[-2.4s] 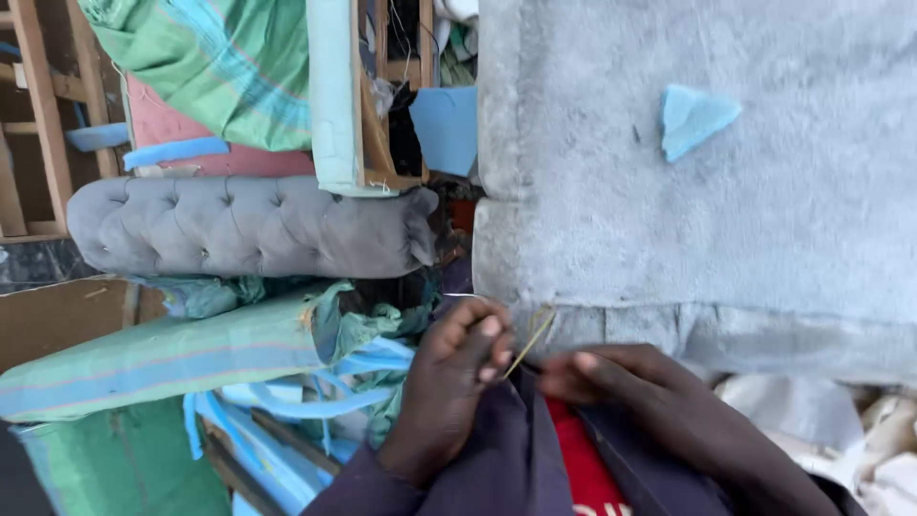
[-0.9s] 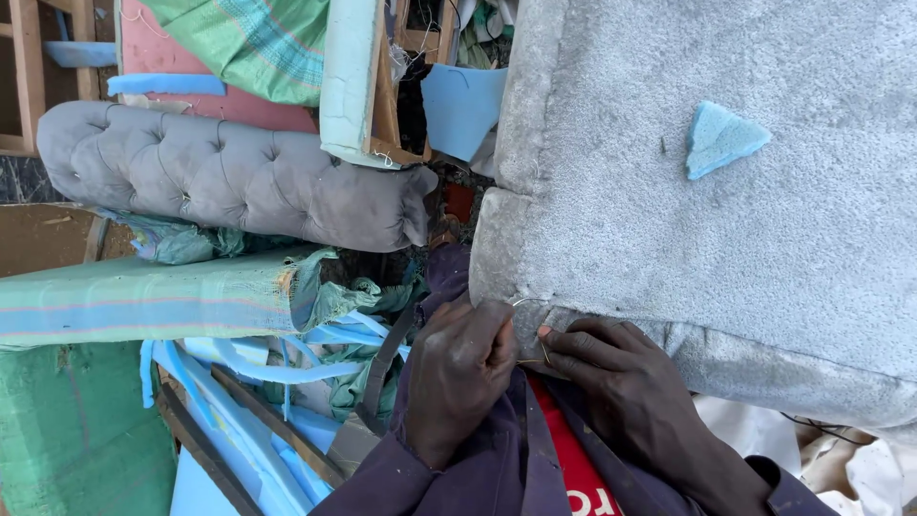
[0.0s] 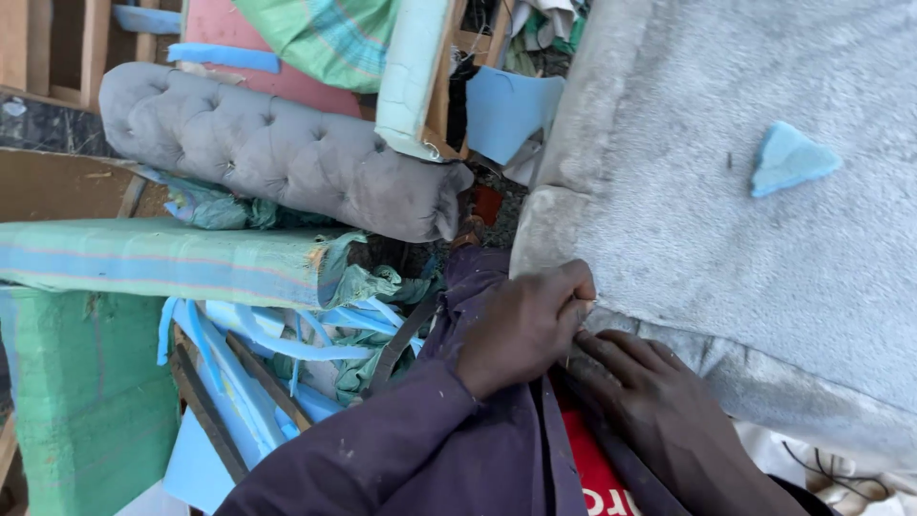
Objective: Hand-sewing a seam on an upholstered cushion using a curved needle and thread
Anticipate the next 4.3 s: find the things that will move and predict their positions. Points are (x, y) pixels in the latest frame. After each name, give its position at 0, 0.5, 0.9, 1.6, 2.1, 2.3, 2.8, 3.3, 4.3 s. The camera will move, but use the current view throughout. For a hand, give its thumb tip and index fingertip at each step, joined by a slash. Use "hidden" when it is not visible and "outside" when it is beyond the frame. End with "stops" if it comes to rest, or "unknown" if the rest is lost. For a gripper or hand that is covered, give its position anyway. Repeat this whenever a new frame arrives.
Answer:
curved metal needle: hidden hidden (607, 307) (541, 334) (493, 354) (517, 341) (582, 305) (590, 308) (605, 315)
yellowish sewing thread: (576, 368) (572, 375) (559, 363) (561, 394) (563, 418) (565, 418) (579, 358) (585, 363) (591, 357)
left hand: (583, 306)/(578, 308) (560, 304)/(567, 308) (596, 294)/(600, 302) (563, 342)/(583, 357) (507, 372)/(521, 395) (522, 358)/(553, 363) (557, 315)/(556, 313) (568, 327)/(571, 324) (586, 316)/(579, 326)
right hand: (595, 412)/(563, 366) (714, 317)/(699, 315) (624, 315)/(637, 343) (611, 377)/(581, 373) (631, 376)/(613, 397) (631, 375)/(604, 376) (624, 385)/(595, 364) (612, 371)/(588, 365) (616, 380)/(586, 371)

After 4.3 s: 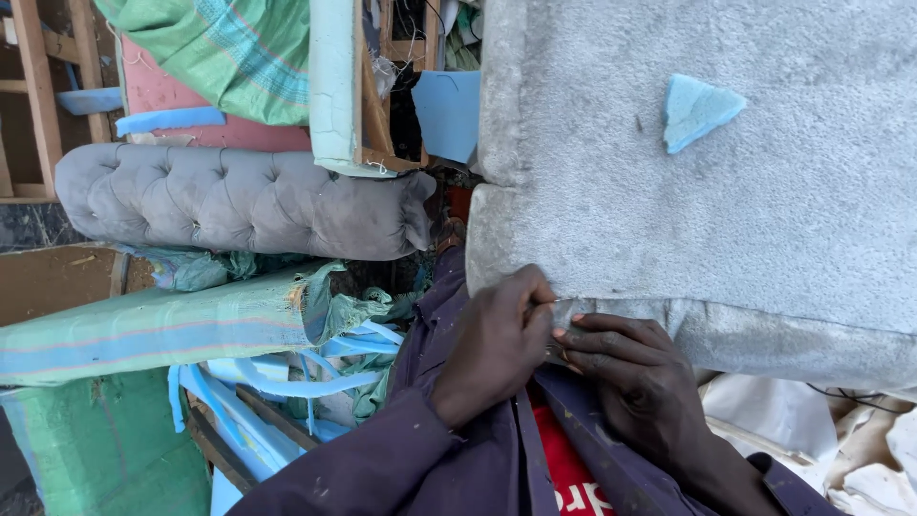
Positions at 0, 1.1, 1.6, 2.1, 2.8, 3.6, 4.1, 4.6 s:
curved metal needle: (563, 300) (605, 301) (625, 298) (469, 292) hidden hidden (565, 293) (551, 295)
yellowish sewing thread: (559, 344) (569, 360) (570, 369) (541, 341) (545, 414) (561, 367) (563, 358) (562, 365)
left hand: (546, 304)/(540, 316) (553, 297)/(563, 297) (614, 306)/(609, 307) (492, 321)/(502, 330) (499, 341)/(524, 347) (527, 318)/(521, 340) (561, 289)/(565, 301) (538, 300)/(541, 307)
right hand: (588, 362)/(557, 359) (628, 264)/(652, 299) (626, 319)/(654, 356) (575, 346)/(525, 323) (601, 356)/(578, 376) (602, 364)/(570, 362) (578, 360)/(563, 344) (587, 364)/(559, 356)

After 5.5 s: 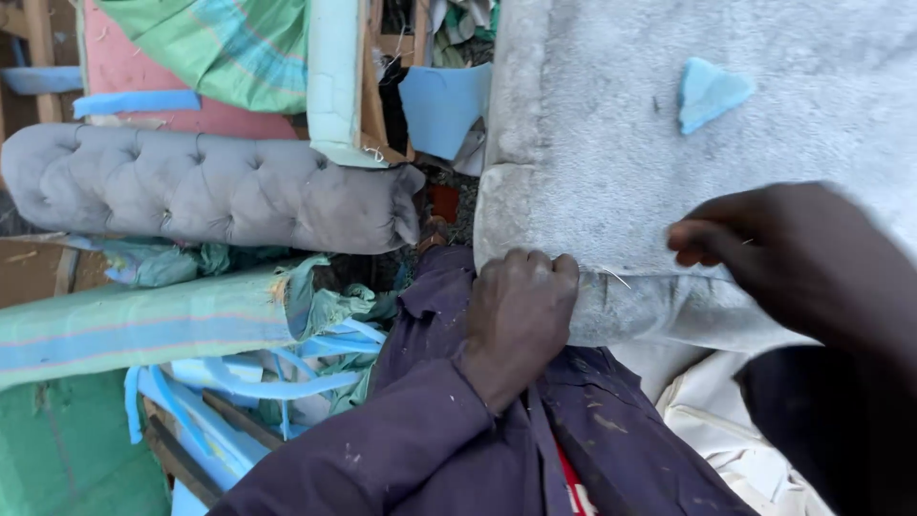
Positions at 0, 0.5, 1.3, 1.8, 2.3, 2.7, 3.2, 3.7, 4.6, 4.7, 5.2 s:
curved metal needle: (610, 274) (611, 275) (490, 310) (539, 361) (478, 277) (521, 277) (566, 276) (570, 279) (576, 283) (577, 283) (596, 286)
yellowish sewing thread: (545, 361) (530, 368) (554, 326) (572, 421) (555, 397) (512, 399) (581, 338) (598, 331) (578, 309) hidden hidden
left hand: (551, 282)/(554, 281) (588, 255)/(600, 254) (511, 329)/(519, 344) (550, 377)/(561, 390) (508, 311)/(513, 308) (410, 329)/(388, 373) (541, 290)/(538, 290) (552, 298)/(554, 306) (559, 299)/(557, 303) (551, 301)/(548, 311) (566, 287)/(554, 283)
right hand: (668, 232)/(669, 261) (602, 281)/(631, 298) (596, 336)/(554, 301) (614, 349)/(597, 367) (621, 358)/(597, 370) (581, 324)/(562, 325) (620, 331)/(604, 338) (597, 339)/(583, 335) (599, 329)/(582, 329) (593, 333)/(580, 330) (632, 409)/(609, 382)

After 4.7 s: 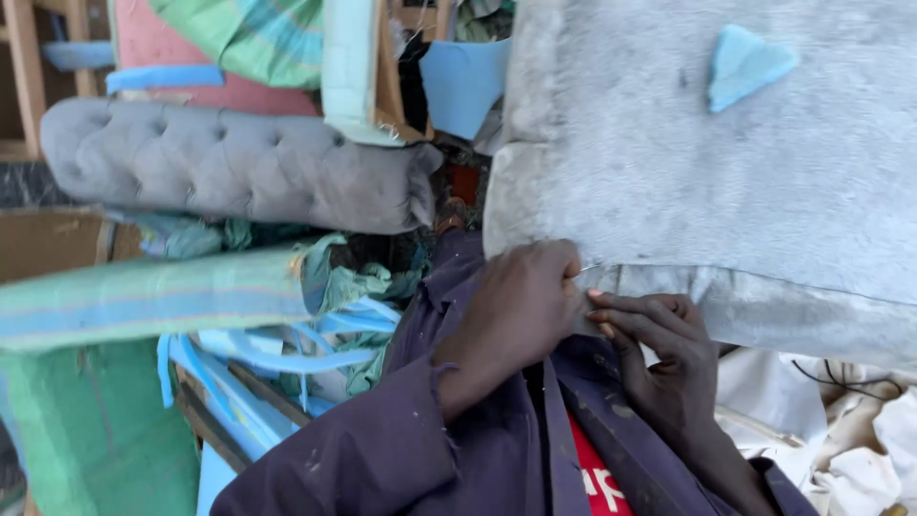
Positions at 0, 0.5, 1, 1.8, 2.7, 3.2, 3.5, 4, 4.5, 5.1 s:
curved metal needle: (589, 268) (609, 271) (628, 275) (687, 322) (552, 284) (587, 257) (580, 261) (585, 258) (594, 259) hidden
yellowish sewing thread: hidden hidden hidden (644, 234) (613, 260) (614, 320) (605, 324) (601, 329) (620, 287) hidden
left hand: (561, 285)/(557, 295) (577, 271)/(565, 267) (632, 265)/(616, 249) (668, 312)/(680, 316) (553, 256)/(560, 258) (558, 273)/(561, 276) (561, 286)/(562, 306) (568, 264)/(567, 277) (579, 269)/(575, 275) (565, 257)/(572, 271)
right hand: (604, 320)/(590, 316) (638, 400)/(616, 371) (639, 286)/(680, 318) (685, 338)/(721, 389) (661, 302)/(632, 318) (712, 285)/(683, 305) (703, 293)/(681, 317) (676, 306)/(655, 329) (678, 309)/(658, 326) (663, 313)/(635, 336)

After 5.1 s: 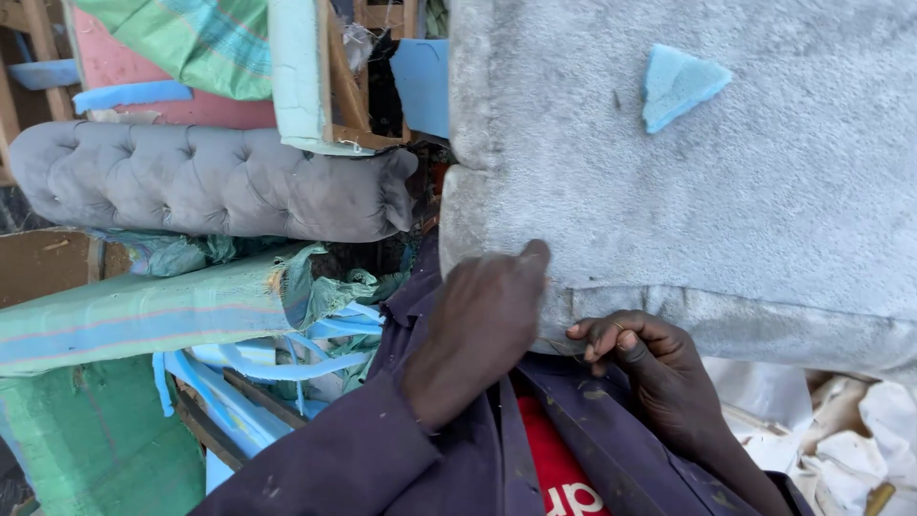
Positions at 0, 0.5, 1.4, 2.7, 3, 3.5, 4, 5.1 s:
left hand: (526, 275)/(533, 289) (490, 323)/(490, 290) (505, 284)/(503, 266) (541, 290)/(545, 287) (563, 271)/(559, 247) (592, 287)/(580, 277) (598, 274)/(589, 286) (637, 319)/(628, 310)
right hand: (622, 332)/(598, 352) (549, 360)/(527, 357) (546, 340)/(523, 343) (590, 273)/(610, 302) (582, 285)/(624, 312) (608, 291)/(619, 326) (592, 295)/(600, 329) (626, 332)/(647, 366)

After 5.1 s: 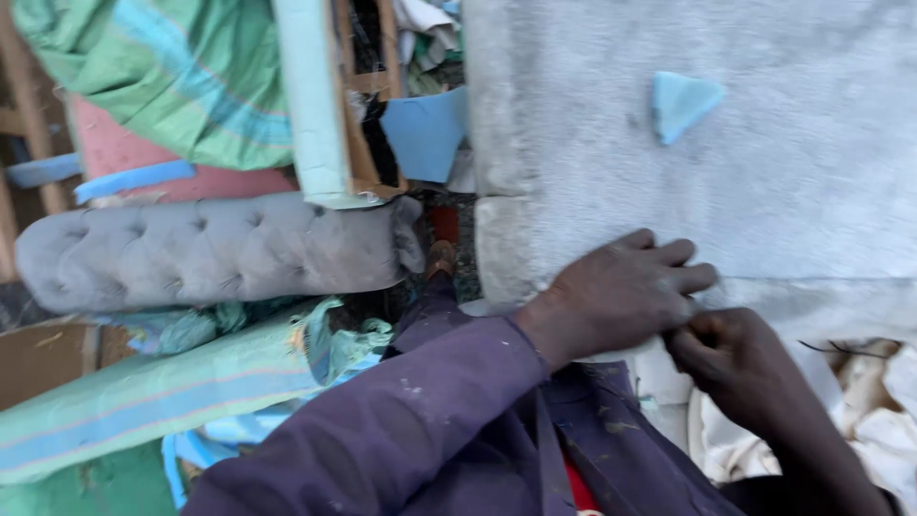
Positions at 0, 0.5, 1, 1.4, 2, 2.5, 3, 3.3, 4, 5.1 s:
curved metal needle: hidden hidden hidden hidden (606, 300) (599, 300) (602, 301) (603, 301) (615, 308) (662, 298)
yellowish sewing thread: hidden hidden (531, 366) (552, 420) (630, 347) (622, 353) (616, 349) (609, 348) hidden (640, 314)
left hand: (682, 321)/(670, 315) (686, 315)/(680, 310) (507, 362)/(517, 380) (482, 378)/(489, 396) (585, 315)/(583, 312) (580, 318)/(576, 337) (581, 309)/(581, 318) (582, 305)/(582, 323) (617, 312)/(604, 312) (604, 278)/(620, 270)
right hand: (669, 337)/(698, 366) (682, 336)/(712, 371) (601, 359)/(568, 325) (645, 339)/(606, 335) (711, 328)/(688, 345) (666, 346)/(641, 362) (665, 346)/(638, 360) (663, 353)/(633, 365) (648, 369)/(630, 368) (739, 291)/(739, 321)

